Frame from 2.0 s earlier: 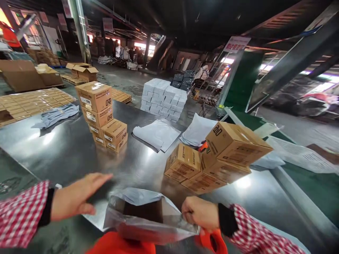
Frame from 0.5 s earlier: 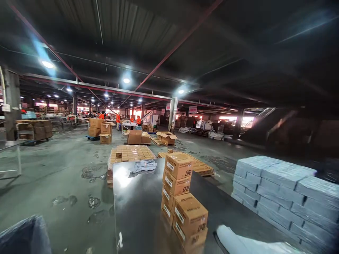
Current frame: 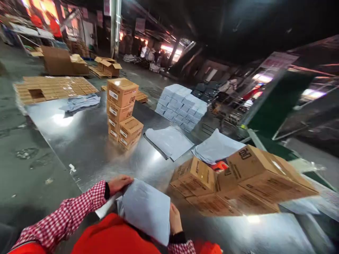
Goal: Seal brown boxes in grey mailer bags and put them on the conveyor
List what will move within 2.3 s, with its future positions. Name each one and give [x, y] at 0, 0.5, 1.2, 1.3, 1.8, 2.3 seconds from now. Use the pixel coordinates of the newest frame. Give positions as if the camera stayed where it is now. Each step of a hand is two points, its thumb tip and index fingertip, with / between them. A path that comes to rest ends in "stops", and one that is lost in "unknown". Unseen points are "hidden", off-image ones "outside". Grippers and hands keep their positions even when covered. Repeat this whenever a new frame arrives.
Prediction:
left hand: [135, 178]/[128, 186] [127, 193]/[128, 186] [124, 191]/[124, 183] [123, 191]/[124, 183] [126, 189]/[124, 180] [128, 188]/[126, 179]
right hand: [168, 201]/[163, 207] [132, 173]/[130, 174] [128, 190]/[127, 191] [130, 187]/[128, 188] [126, 191]/[124, 191] [127, 191]/[125, 189]

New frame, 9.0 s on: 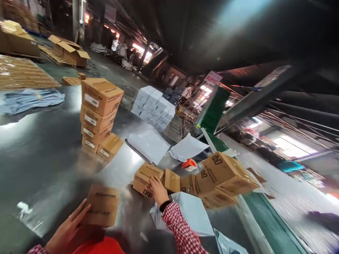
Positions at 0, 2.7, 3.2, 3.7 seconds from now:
small brown cardboard box: [102, 206] hidden [93, 197] [93, 197]
small brown cardboard box: [148, 180] hidden hidden outside
empty grey mailer bag: [230, 245] [230, 245] outside outside
right hand: [155, 189]/[148, 181] outside outside outside

